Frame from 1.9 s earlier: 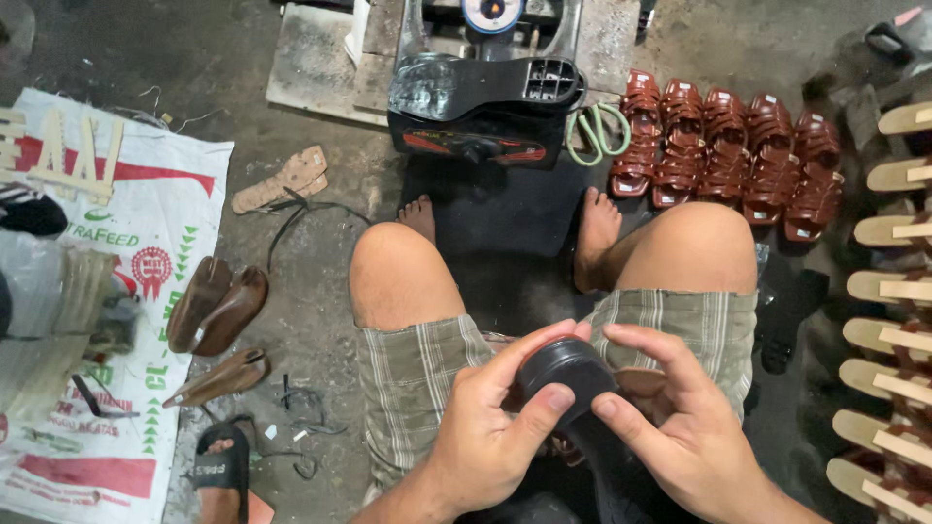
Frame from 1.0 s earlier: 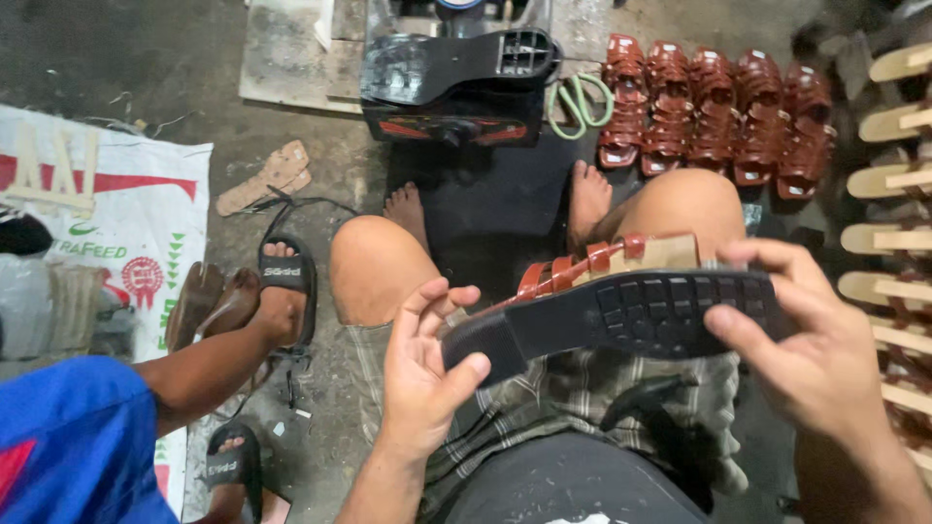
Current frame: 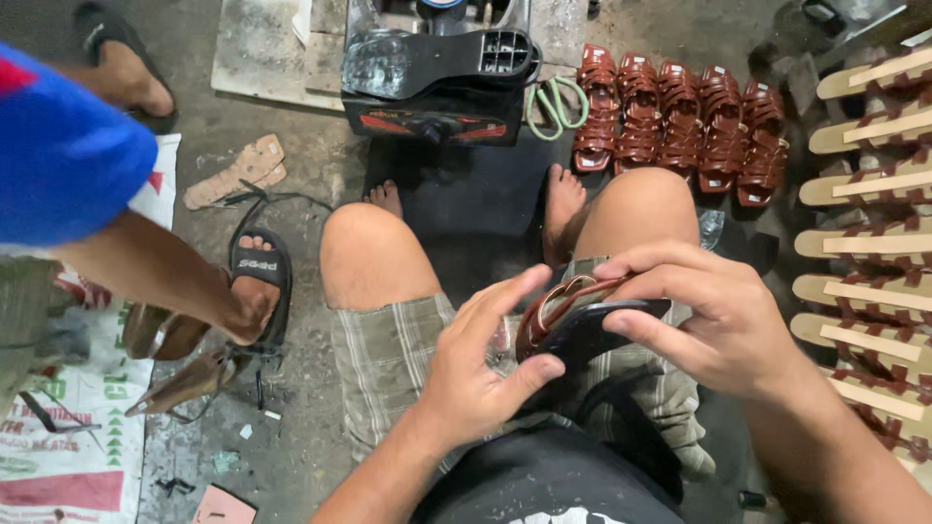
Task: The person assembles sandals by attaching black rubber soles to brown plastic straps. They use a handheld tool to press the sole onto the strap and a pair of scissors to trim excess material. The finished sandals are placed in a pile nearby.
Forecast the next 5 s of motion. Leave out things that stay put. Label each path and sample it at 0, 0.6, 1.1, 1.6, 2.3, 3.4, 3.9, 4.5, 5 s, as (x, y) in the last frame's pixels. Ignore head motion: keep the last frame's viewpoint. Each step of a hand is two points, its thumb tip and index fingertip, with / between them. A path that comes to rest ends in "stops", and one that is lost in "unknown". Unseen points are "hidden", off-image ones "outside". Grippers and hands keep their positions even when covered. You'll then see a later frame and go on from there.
brown strappy sandal with black sole: (582, 323) (567, 333) (574, 346) (549, 327) (570, 273) (604, 293) (714, 365) (646, 370) (607, 328)
left hand: (556, 369)/(529, 277) (541, 323)/(540, 296) (540, 337)/(545, 316) (405, 295)/(399, 269) (612, 272)/(600, 258) (638, 307)/(624, 278) (709, 448)/(712, 389) (614, 481)/(577, 404) (601, 365)/(558, 307)
right hand: (616, 321)/(615, 297) (593, 325)/(611, 287) (623, 324)/(637, 284) (637, 355)/(648, 299) (659, 273)/(661, 252) (683, 312)/(662, 278) (752, 492)/(759, 420) (642, 449)/(616, 397) (602, 346)/(590, 304)

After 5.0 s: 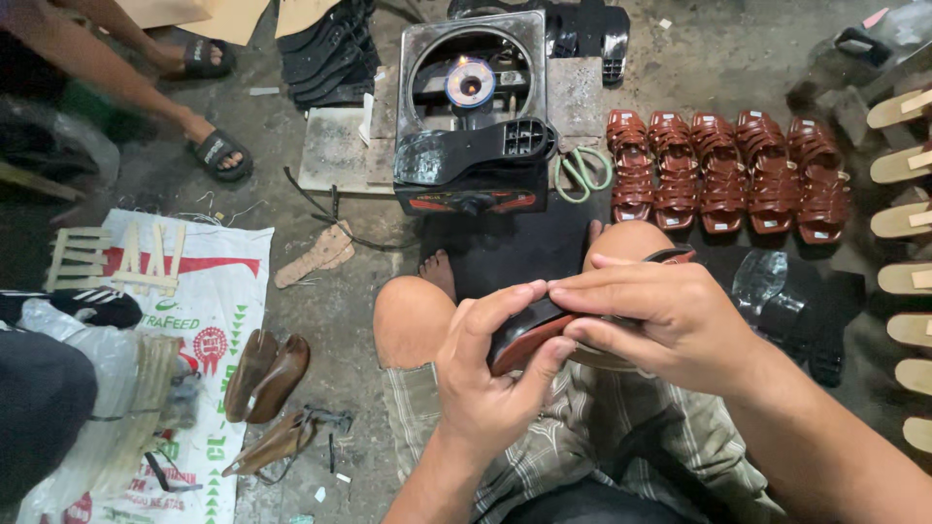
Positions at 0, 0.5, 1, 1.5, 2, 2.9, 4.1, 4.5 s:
brown strappy sandal with black sole: (575, 313) (577, 328) (518, 405) (538, 406) (533, 412) (522, 401) (530, 284) (543, 299)
black-handled cobbler's hammer: (641, 454) (641, 454) (698, 423) (659, 415) (654, 412) (624, 393) (643, 451) hidden
left hand: (571, 342)/(527, 292) (546, 358)/(495, 305) (470, 356)/(460, 319) (543, 408)/(525, 358) (555, 424)/(524, 369) (539, 405)/(506, 351) (480, 356)/(472, 332) (531, 341)/(516, 295)
right hand: (579, 333)/(563, 296) (604, 344)/(593, 295) (696, 433)/(693, 367) (585, 407)/(581, 382) (579, 407)/(565, 386) (562, 393)/(554, 373) (652, 462)/(615, 382) (565, 341)/(553, 314)

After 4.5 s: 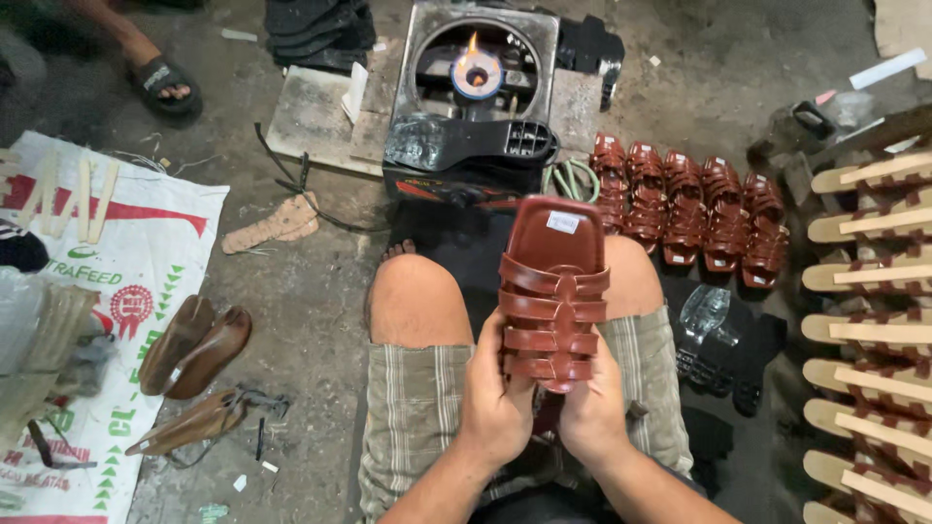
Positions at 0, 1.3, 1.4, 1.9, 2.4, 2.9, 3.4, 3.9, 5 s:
brown strappy sandal with black sole: (553, 309) (515, 348) (523, 328) (501, 60) (566, 50) (512, 353) (490, 393) (495, 387) (504, 384)
black-handled cobbler's hammer: hidden hidden hidden hidden hidden hidden (671, 407) (616, 472) (607, 422)
left hand: (543, 352)/(529, 302) (482, 310)/(493, 306) (446, 275)/(461, 264) (490, 219)/(480, 199) (493, 268)/(477, 211) (501, 343)/(451, 223) (520, 411)/(488, 315) (520, 472)/(488, 321) (518, 449)/(502, 329)
right hand: (569, 354)/(556, 324) (565, 387)/(559, 347) (581, 394)/(582, 347) (545, 111)/(561, 69) (607, 115)/(625, 83) (599, 392)/(565, 378) (642, 428)/(647, 393) (568, 485)/(565, 470) (565, 454)/(558, 445)

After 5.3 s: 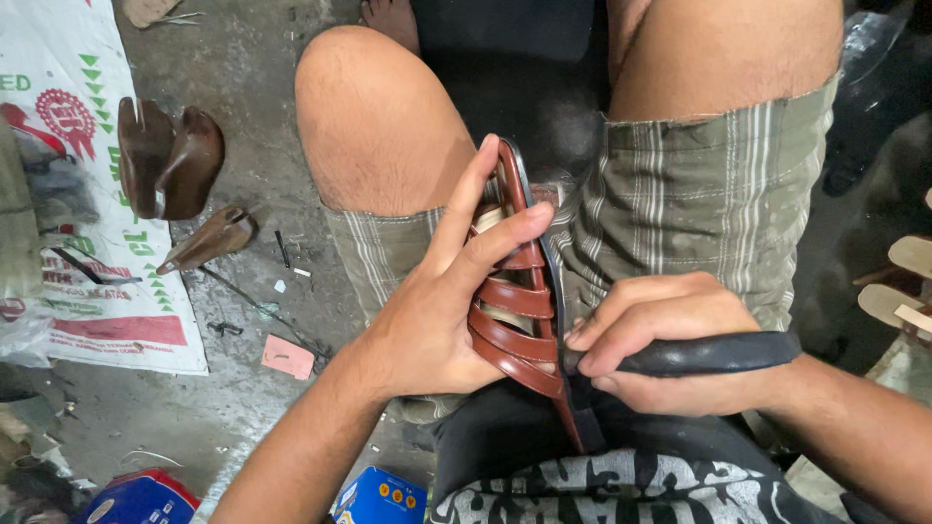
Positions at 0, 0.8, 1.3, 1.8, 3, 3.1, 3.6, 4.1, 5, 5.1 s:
brown strappy sandal with black sole: (533, 298) (535, 310) (530, 309) (521, 326) (522, 288) (521, 285) (536, 284) (537, 290) (584, 315) (569, 321)
black-handled cobbler's hammer: (684, 355) (693, 345) (697, 332) (703, 346) (727, 292) (717, 298) (739, 329) (748, 347) (841, 398) (786, 396)
left hand: (549, 358)/(540, 221) (550, 373)/(520, 211) (544, 349)/(532, 218) (533, 349)/(497, 164) (539, 318)/(499, 149) (540, 333)/(499, 164) (552, 330)/(525, 187) (564, 340)/(558, 196) (610, 400)/(656, 212) (595, 391)/(642, 233)
right hand: (606, 382)/(598, 368) (602, 377)/(598, 362) (609, 361)/(602, 346) (608, 363)/(608, 347) (628, 318)/(627, 302) (628, 324)/(624, 313) (620, 335)/(616, 323) (624, 337)/(620, 335) (707, 409)/(701, 398) (674, 392)/(669, 388)

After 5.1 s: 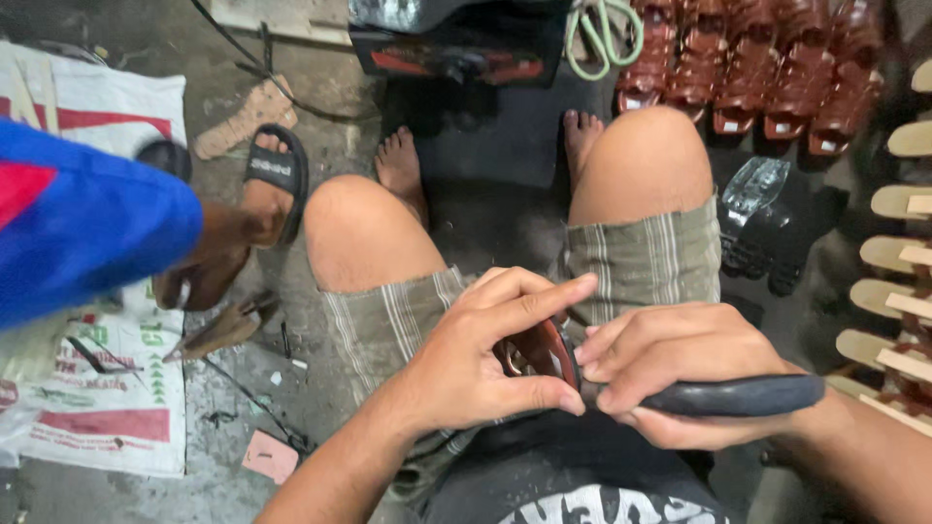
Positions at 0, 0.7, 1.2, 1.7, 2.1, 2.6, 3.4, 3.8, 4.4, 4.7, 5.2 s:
brown strappy sandal with black sole: (545, 352) (538, 376) (526, 379) (546, 365) (547, 365) (545, 352) (536, 343) (532, 340) (551, 354) (550, 345) (545, 361)
black-handled cobbler's hammer: (706, 397) (673, 406) (685, 439) (667, 398) (661, 394) (671, 424) (672, 430) (671, 416) (667, 399) (675, 401) (674, 411)
left hand: (572, 412)/(587, 283) (566, 433)/(587, 365) (572, 474)/(574, 333) (575, 467)/(579, 316) (578, 447)/(597, 333) (556, 377)/(471, 270) (568, 459)/(557, 310) (570, 442)/(560, 303) (575, 450)/(583, 346) (540, 427)/(524, 271) (569, 431)/(528, 270)
right hand: (631, 407)/(624, 400) (618, 432)/(612, 421) (629, 473)/(622, 459) (618, 435)/(607, 420) (615, 442)/(606, 430) (593, 406)/(606, 367) (616, 466)/(607, 449) (610, 449)/(606, 436) (624, 444)/(617, 432) (633, 446)/(629, 431) (616, 460)/(614, 443)

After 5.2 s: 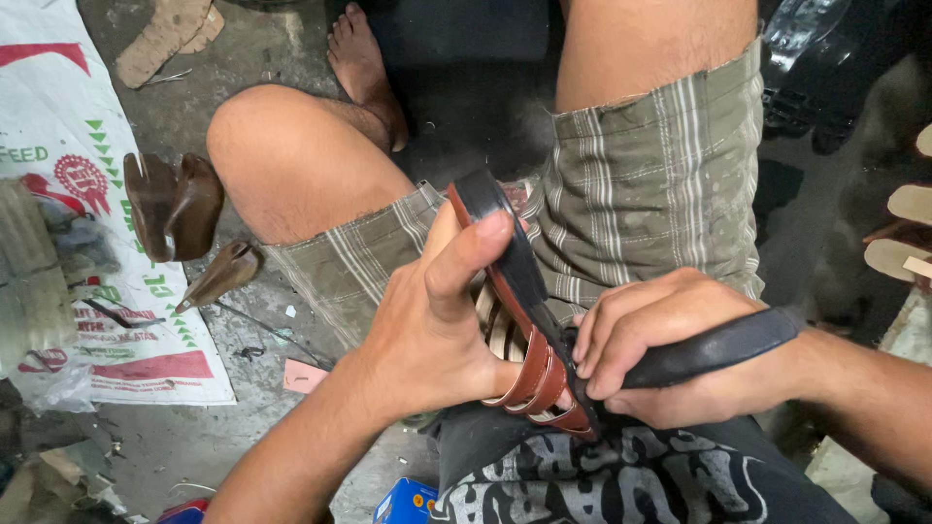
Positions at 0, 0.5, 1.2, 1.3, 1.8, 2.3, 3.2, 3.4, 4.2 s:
brown strappy sandal with black sole: (527, 313) (512, 327) (520, 345) (527, 350) (532, 347) (532, 353) (704, 256) (696, 254) (663, 270)
black-handled cobbler's hammer: (692, 357) (671, 335) (649, 305) (651, 296) (658, 281) (665, 282) (650, 350) stops
left hand: (564, 380)/(492, 203) (536, 361)/(459, 213) (509, 350)/(470, 217) (507, 342)/(482, 217) (513, 321)/(489, 213) (519, 316)/(502, 200) (638, 291)/(639, 220) (653, 302)/(656, 233) (572, 299)/(599, 240)
right hand: (619, 410)/(615, 395) (594, 374)/(584, 361) (577, 356)/(564, 344) (575, 353)/(561, 338) (580, 336)/(568, 322) (593, 327)/(570, 311) (799, 278)/(824, 228) (738, 277)/(770, 237) (792, 266)/(781, 244)

